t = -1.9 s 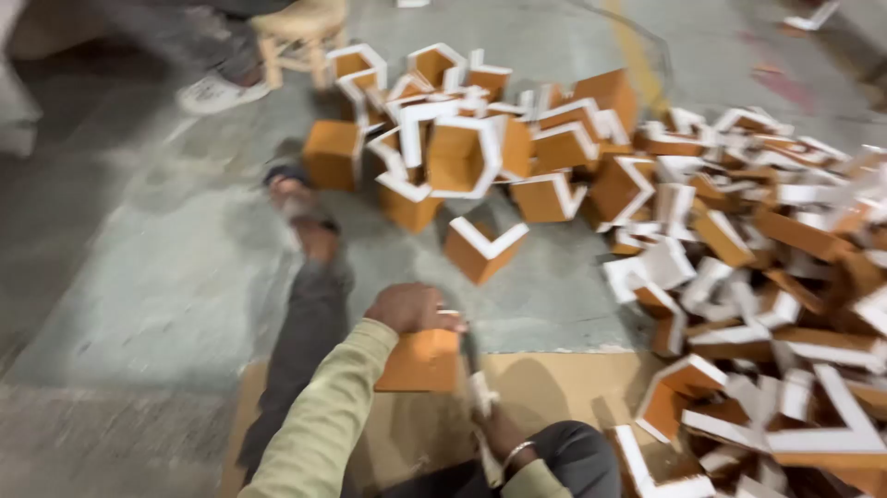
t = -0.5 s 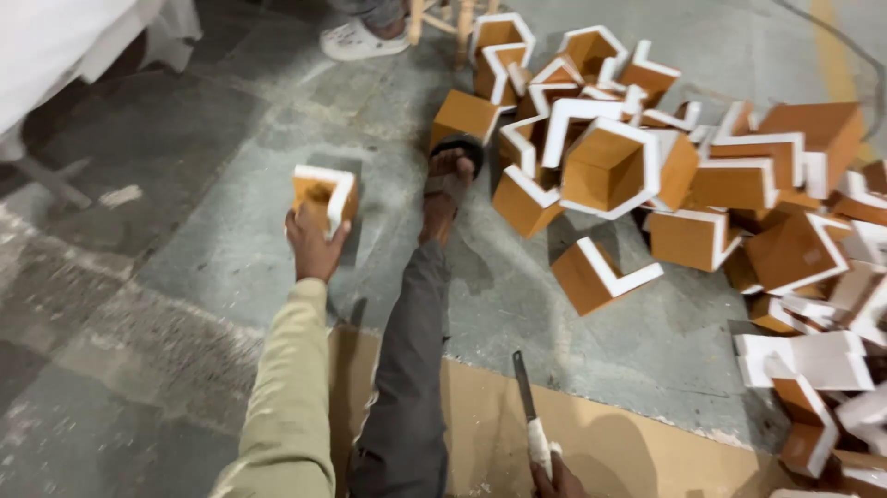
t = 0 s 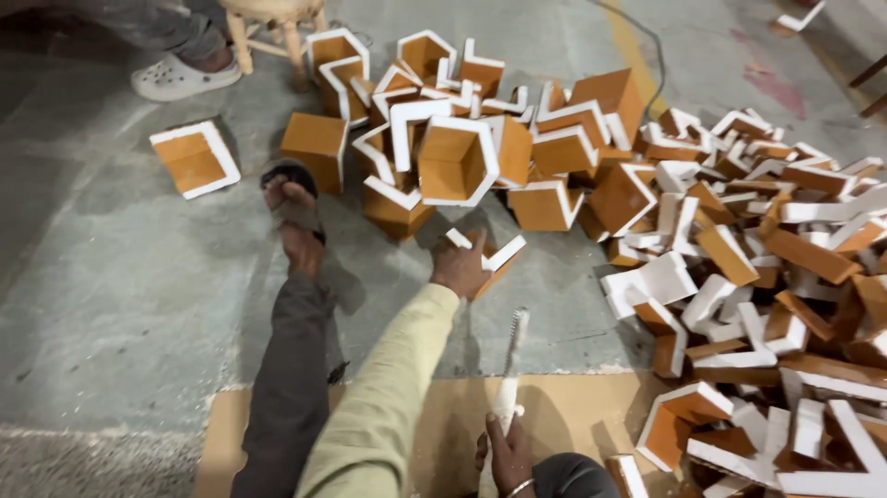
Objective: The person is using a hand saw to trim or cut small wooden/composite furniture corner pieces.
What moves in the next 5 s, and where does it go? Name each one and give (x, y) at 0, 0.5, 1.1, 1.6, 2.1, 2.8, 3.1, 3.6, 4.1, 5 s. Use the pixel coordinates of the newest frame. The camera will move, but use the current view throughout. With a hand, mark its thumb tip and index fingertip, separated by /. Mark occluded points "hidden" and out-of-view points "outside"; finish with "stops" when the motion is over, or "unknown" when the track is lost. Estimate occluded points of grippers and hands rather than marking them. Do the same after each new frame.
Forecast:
hand saw with white wrapped handle: (509, 385) (522, 367) (506, 377) (481, 372) (456, 355) (452, 353) (451, 354) (450, 356) stops
orange and white corner piece: (485, 260) (432, 293) (431, 342) (429, 338) (428, 340) (428, 338) (429, 341) stops
left hand: (490, 269)/(483, 233) (409, 329)/(418, 307) (408, 412)/(422, 385) (417, 314)/(384, 294) (424, 337)/(397, 301) (424, 338)/(396, 303) (425, 339)/(397, 305) (424, 342)/(395, 306) (425, 323)/(421, 302) (428, 328)/(416, 309)
right hand: (486, 416)/(482, 420) (500, 405)/(499, 402) (488, 414)/(495, 417) (482, 416)/(486, 401) (461, 399)/(474, 382) (459, 398)/(470, 381) (458, 399)/(470, 385) (459, 401)/(470, 387) (458, 405)/(470, 386) (459, 409)/(471, 394)

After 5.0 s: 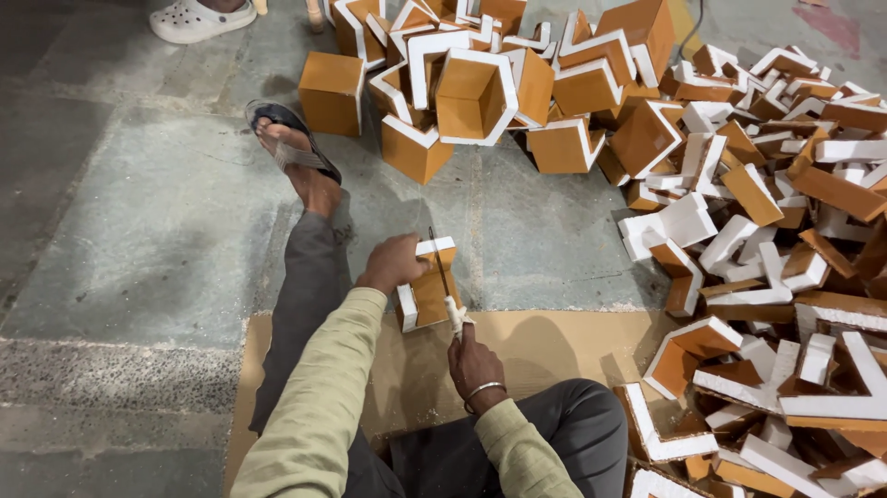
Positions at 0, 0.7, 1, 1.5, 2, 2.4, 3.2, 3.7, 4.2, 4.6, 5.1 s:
hand saw with white wrapped handle: (449, 297) (440, 274) (436, 261) (433, 250) (436, 255) (441, 274) (446, 309) (442, 308) (447, 315) (448, 303) (455, 314)
left hand: (428, 264)/(418, 245) (414, 260)/(413, 251) (417, 254)/(417, 249) (416, 255)/(418, 249) (420, 255)/(420, 249) (420, 258)/(421, 249) (422, 257)/(420, 250) (418, 255)/(418, 247) (427, 262)/(409, 241) (425, 258)/(407, 245) (415, 250)/(399, 241)
right hand: (454, 342)/(467, 329) (447, 316)/(457, 308) (447, 297)/(458, 290) (445, 283)/(452, 280) (445, 287)/(452, 283) (454, 309)/(462, 303) (455, 338)/(464, 329) (453, 346)/(460, 343) (455, 351)/(465, 343) (458, 341)/(470, 334) (462, 361)/(477, 349)

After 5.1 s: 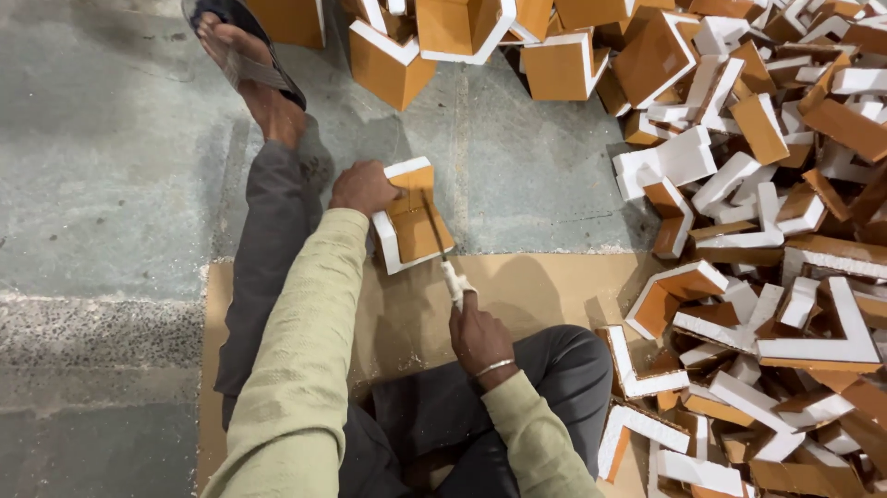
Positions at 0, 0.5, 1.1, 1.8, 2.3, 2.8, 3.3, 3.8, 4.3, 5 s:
hand saw with white wrapped handle: (446, 263) (439, 261) (436, 260) (437, 262) (447, 282) (459, 290) (456, 274) (441, 265) (436, 234) (433, 230)
orange and white corner piece: (410, 216) (411, 214) (409, 214) (411, 216) (411, 220) (421, 232) (425, 218) (408, 217) (409, 201) (408, 188)
left hand: (403, 192)/(385, 182) (404, 193)/(381, 185) (402, 194)/(381, 185) (403, 197)/(383, 187) (401, 199)/(378, 191) (422, 175)/(407, 179) (422, 114)/(409, 127) (410, 249)/(411, 238) (424, 227)/(413, 204) (416, 209)/(410, 208)
right hand: (453, 311)/(468, 299) (445, 307)/(460, 291) (442, 305)/(456, 292) (441, 305)/(457, 296) (458, 329)/(471, 312) (469, 339)/(482, 321) (467, 324)/(480, 306) (452, 308)/(463, 299) (441, 278)/(454, 268) (441, 279)/(453, 268)

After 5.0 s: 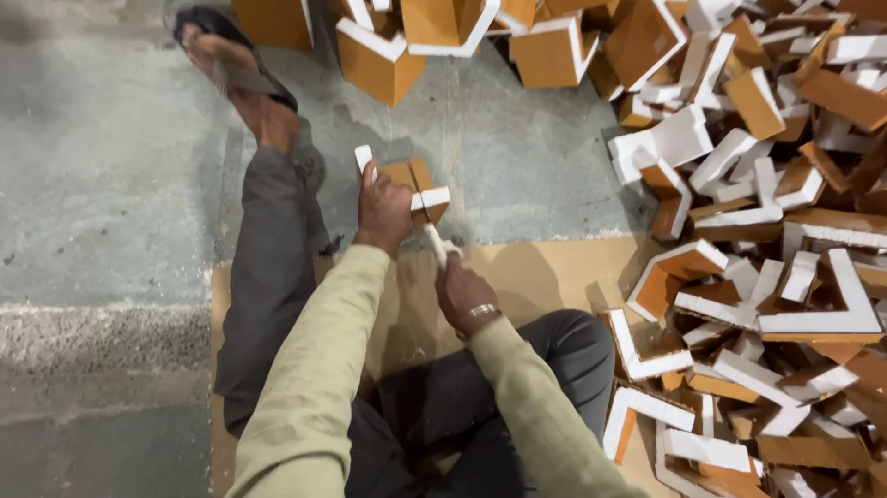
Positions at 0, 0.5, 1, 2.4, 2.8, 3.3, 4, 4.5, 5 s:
hand saw with white wrapped handle: (431, 230) (424, 233) (429, 248) (460, 285) (442, 255) (444, 264) (455, 293) (454, 287) (466, 266)
orange and white corner piece: (405, 190) (402, 194) (405, 194) (422, 229) (419, 227) (418, 220) (416, 223) (418, 223) (426, 226)
left hand: (414, 210)/(408, 210) (416, 215)/(407, 209) (412, 211)/(409, 206) (466, 213)/(433, 192) (466, 202)/(425, 188) (450, 186)/(411, 185) (448, 188)/(414, 187) (447, 191)/(417, 187) (447, 181)/(413, 193)
right hand: (441, 277)/(453, 265) (435, 276)/(446, 262) (438, 295)/(450, 281) (476, 329)/(488, 321) (456, 286)/(465, 280) (460, 298)/(469, 291) (474, 321)/(480, 310) (473, 317)/(478, 301) (499, 296)/(500, 285)

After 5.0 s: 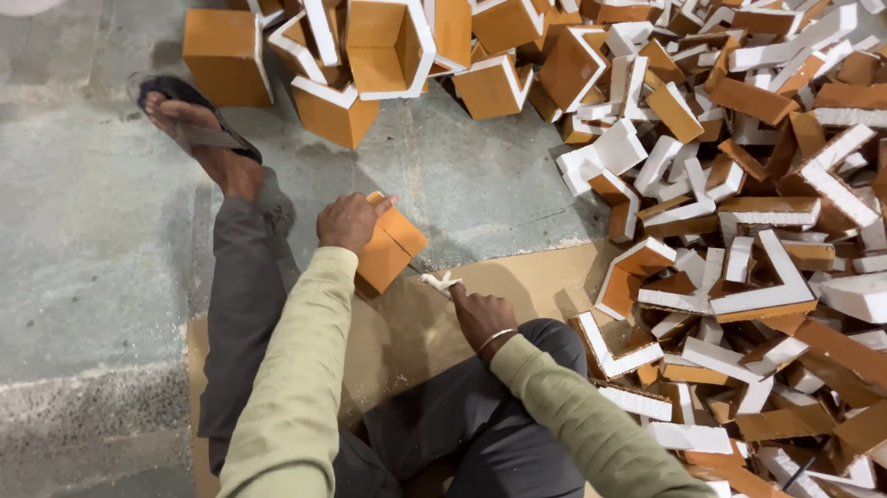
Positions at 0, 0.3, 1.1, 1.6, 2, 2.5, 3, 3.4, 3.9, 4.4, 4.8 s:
hand saw with white wrapped handle: (428, 278) (437, 282) hidden hidden (438, 363) (437, 342) (435, 333) (439, 326) (431, 338) (458, 340) (632, 361)
orange and white corner piece: (384, 245) (372, 262) (709, 239) (499, 314) (200, 160) (161, 238) (152, 248) (161, 246) outside (152, 112) (152, 112)
narrow orange and white offcut strip: hidden (405, 233) (788, 154) hidden hidden hidden hidden hidden hidden hidden hidden
left hand: (398, 200)/(368, 216) (391, 198)/(367, 216) (808, 199)/(777, 115) (562, 283)/(524, 267) (141, 150)/(38, 115) (250, 253)/(208, 235) (220, 226)/(163, 205) (201, 236)/(127, 203) outside (274, 290)/(263, 278) (217, 265)/(214, 254)

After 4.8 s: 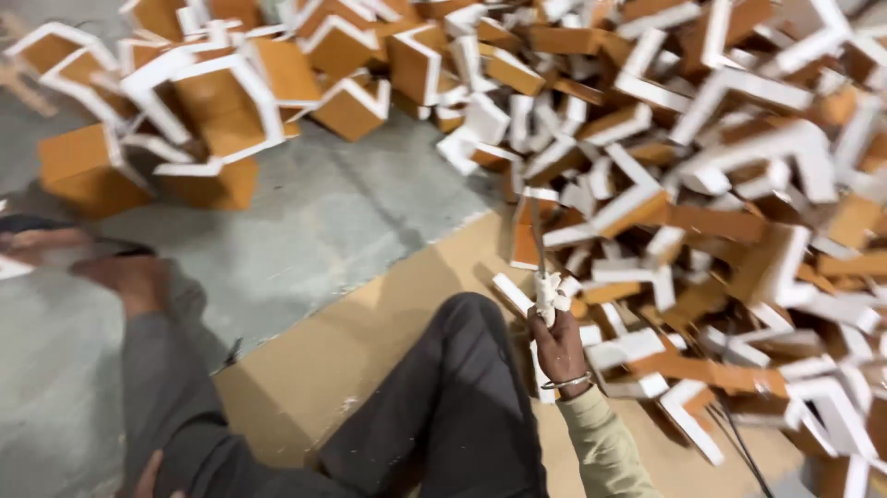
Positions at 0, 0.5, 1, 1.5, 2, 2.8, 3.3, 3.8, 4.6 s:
hand saw with white wrapped handle: (543, 277) (541, 337) (570, 342) (573, 253) (381, 152) (332, 98) (347, 218) (302, 233) (294, 238)
orange and white corner piece: (229, 108) (229, 108) (229, 108) (229, 108) (229, 108) (271, 121) (272, 239) (268, 239) (265, 241)
left hand: (126, 300)/(126, 293) (227, 367)/(203, 355) (382, 354)/(361, 345) (403, 375)/(390, 378) (333, 311)/(340, 307) (246, 237)/(215, 226) (256, 246)/(215, 222) stops
right hand: (530, 316)/(532, 308) (540, 354)/(548, 349) (567, 375)/(572, 361) (578, 297)/(585, 292) (385, 184)/(401, 182) (319, 131)/(334, 135) (340, 248)/(353, 249) (324, 265)/(336, 248) (318, 271)/(333, 260)

